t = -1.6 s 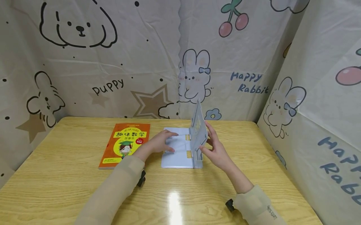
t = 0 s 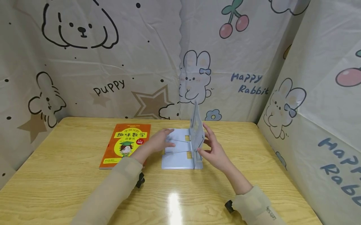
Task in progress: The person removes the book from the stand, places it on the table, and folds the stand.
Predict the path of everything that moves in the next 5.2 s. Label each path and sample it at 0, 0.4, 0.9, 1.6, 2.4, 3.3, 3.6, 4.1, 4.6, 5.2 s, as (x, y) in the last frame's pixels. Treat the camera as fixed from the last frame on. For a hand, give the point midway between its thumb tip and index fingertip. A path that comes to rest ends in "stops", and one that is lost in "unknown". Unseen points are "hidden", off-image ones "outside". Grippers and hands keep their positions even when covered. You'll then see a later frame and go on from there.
pale blue folding book stand: (190, 144) (189, 143) (186, 143) (182, 143) (182, 142) (180, 143) (178, 144) (179, 145) stops
left hand: (175, 136) (176, 123) (184, 116) (182, 118) (173, 121) (162, 127) (158, 130) (158, 135) (159, 140) (158, 144)
right hand: (200, 136) (197, 137) (192, 137) (186, 138) (197, 137) (197, 142) (195, 141) unknown

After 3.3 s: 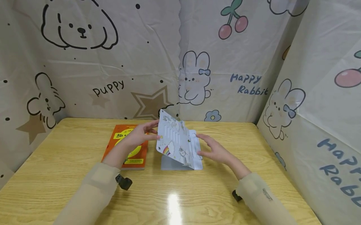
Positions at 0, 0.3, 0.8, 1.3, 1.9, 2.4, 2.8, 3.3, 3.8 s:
left hand: (161, 128) (158, 130) (158, 136) (158, 141) (157, 145) stops

